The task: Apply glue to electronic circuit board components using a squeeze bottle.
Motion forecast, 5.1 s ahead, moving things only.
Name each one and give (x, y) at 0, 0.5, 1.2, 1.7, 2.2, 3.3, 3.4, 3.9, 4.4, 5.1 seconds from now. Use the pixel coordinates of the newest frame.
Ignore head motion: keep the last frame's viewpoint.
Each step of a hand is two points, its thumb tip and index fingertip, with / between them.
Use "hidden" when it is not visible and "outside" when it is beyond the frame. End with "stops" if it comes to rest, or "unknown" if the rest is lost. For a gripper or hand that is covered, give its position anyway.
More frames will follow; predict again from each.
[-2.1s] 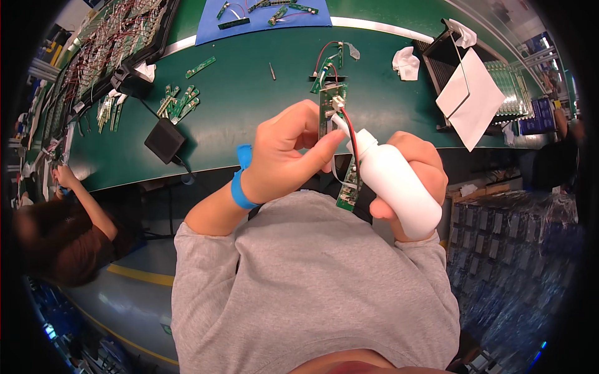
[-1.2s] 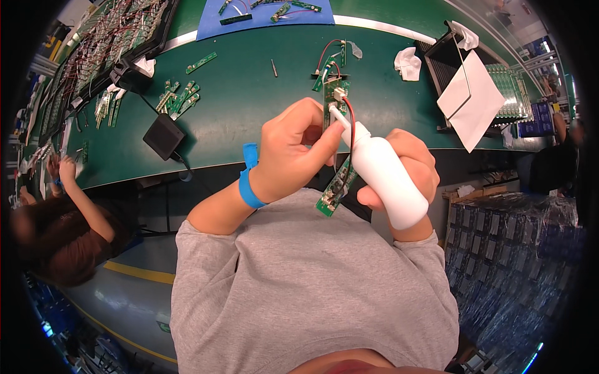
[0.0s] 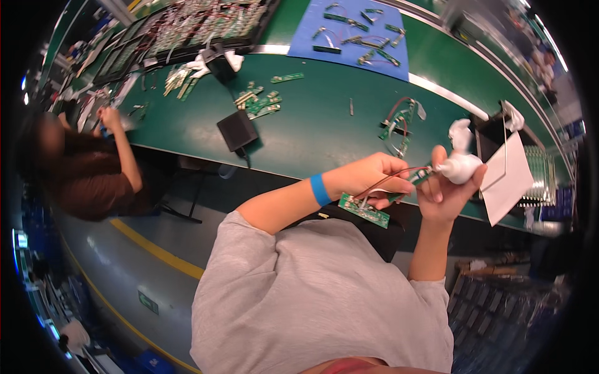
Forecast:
white squeeze bottle: (460, 168) (464, 182) (464, 215) (451, 184) (445, 176) (447, 170) (455, 173) (475, 203) (468, 205) (463, 201)
wired pair of green circuit boards: (388, 193) (388, 192) (391, 134) (407, 163) (413, 173) (412, 171) (411, 166) (362, 42) (315, 17) (315, 28)
left hand: (410, 188)/(400, 189) (364, 180)/(361, 190) (366, 123)/(360, 125) (386, 149)/(379, 152) (395, 161)/(388, 164) (388, 159)/(383, 162) (385, 152)/(380, 156) (338, 30)/(335, 35) (305, 9)/(303, 13) (317, 19)/(311, 23)
right hand: (487, 169)/(458, 150) (493, 190)/(464, 171) (484, 223)/(459, 211) (443, 175)/(443, 176) (428, 165)/(432, 166) (437, 159)/(436, 159) (454, 163)/(449, 162) (484, 199)/(481, 196) (475, 200)/(471, 201) (470, 197)/(468, 195)

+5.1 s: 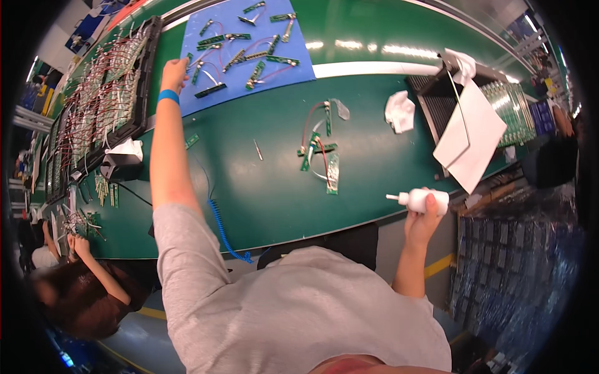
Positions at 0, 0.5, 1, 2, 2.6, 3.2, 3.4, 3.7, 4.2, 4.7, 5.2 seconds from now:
white squeeze bottle: (424, 201) (432, 227) (429, 233) (446, 286) (416, 308) (403, 308) (400, 308) (399, 306) (424, 292) (408, 249) (403, 226)
wired pair of green circuit boards: (319, 126) (319, 124) (297, 132) (375, 313) (359, 311) (348, 306) (345, 304) (344, 303) (343, 299) (343, 269) (358, 235)
left hand: (190, 57)/(187, 62) (325, 103)/(324, 86) (270, 88)/(282, 79) (358, 266)/(370, 241) (344, 273)/(360, 256) (336, 266)/(350, 250) (335, 263)/(348, 248) (334, 263)/(347, 248) (328, 265)/(344, 250) (328, 223)/(345, 207) (329, 224)/(345, 234)
right hand: (431, 196)/(429, 189) (441, 224)/(437, 215) (433, 229)/(424, 228) (440, 314)/(453, 258) (396, 332)/(408, 283) (371, 327)/(402, 288) (367, 325)/(399, 289) (363, 320)/(400, 287) (416, 314)/(422, 268) (443, 238)/(401, 245) (437, 214)/(402, 213)

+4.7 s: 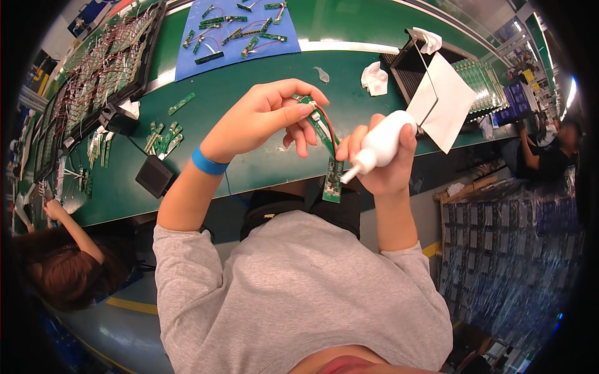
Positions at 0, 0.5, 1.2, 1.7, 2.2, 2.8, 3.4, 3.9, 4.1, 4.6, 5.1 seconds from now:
white squeeze bottle: (384, 141) (378, 132) (408, 145) (419, 155) (417, 154) (396, 138) (387, 139) (384, 139) (398, 141) (415, 154) (402, 154)
wired pair of green circuit boards: (325, 145) (337, 134) (370, 123) (389, 138) (347, 100) (371, 138) (370, 137) (366, 142) (351, 130) (251, 30) (243, 7)
left hand: (308, 107)/(323, 103) (310, 148)/(327, 165) (339, 145)/(347, 155) (355, 147)/(368, 161) (314, 89)/(311, 97) (345, 121)/(337, 134) (347, 125)/(336, 139) (343, 127)/(332, 141) (327, 117)/(319, 131) (225, 31)/(228, 41) (226, 8)/(230, 14)
right hand: (414, 127)/(376, 138) (405, 118)/(374, 121) (436, 139)/(404, 138) (447, 153)/(418, 149) (438, 151)/(419, 145) (377, 132)/(383, 133) (360, 135)/(373, 138) (358, 133)/(371, 138) (387, 134)/(392, 135) (420, 146)/(419, 143) (408, 147)/(409, 143)

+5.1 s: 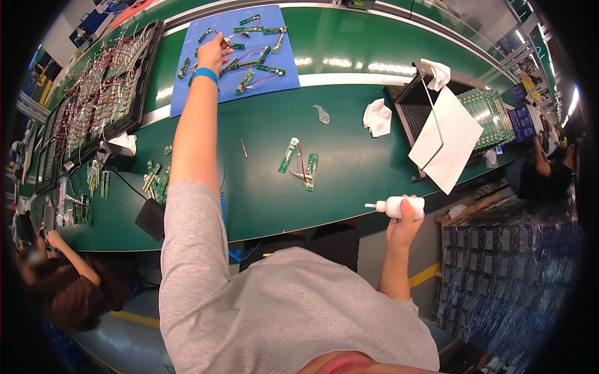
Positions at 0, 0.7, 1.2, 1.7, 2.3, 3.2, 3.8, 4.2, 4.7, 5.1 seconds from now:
white squeeze bottle: (401, 207) (392, 221) (415, 228) (404, 230) (377, 252) (381, 247) (420, 223) (414, 197) (426, 209) (420, 247)
wired pair of green circuit boards: (238, 36) (247, 50) stops
wired pair of green circuit boards: (300, 164) (300, 164) (313, 171) (328, 211) (338, 225) (339, 221) (342, 232) (344, 255) (343, 236) (348, 213)
left hand: (221, 35)/(226, 42) (289, 152)/(273, 152) (304, 162)/(295, 159) (319, 196)/(310, 183) (332, 217)/(320, 203) (331, 215)/(317, 206) (336, 222)/(326, 209) (348, 237)/(347, 229) (317, 227)/(320, 238) (306, 193)/(305, 186)
right hand: (407, 201)/(409, 193) (398, 217)/(398, 211) (428, 231)/(417, 223) (391, 237)/(402, 220) (347, 257)/(376, 241) (354, 252)/(377, 228) (432, 234)/(418, 203) (444, 199)/(398, 182) (455, 223)/(406, 193) (439, 267)/(418, 230)

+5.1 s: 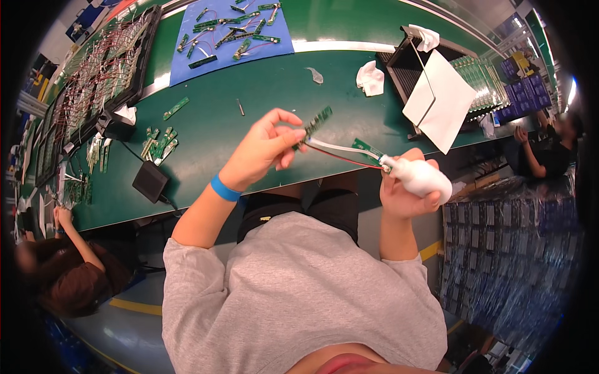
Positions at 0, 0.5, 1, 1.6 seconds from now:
white squeeze bottle: (419, 179) (381, 173) (364, 169) (357, 167)
wired pair of green circuit boards: (343, 145) (339, 139) (341, 137) (343, 130)
left hand: (300, 131)/(299, 127) (313, 125)/(311, 122) (316, 134)/(317, 132) (319, 137)/(317, 133)
right hand: (443, 200)/(416, 161) (361, 173)/(373, 164) (343, 166)/(360, 164) (335, 164)/(355, 166)

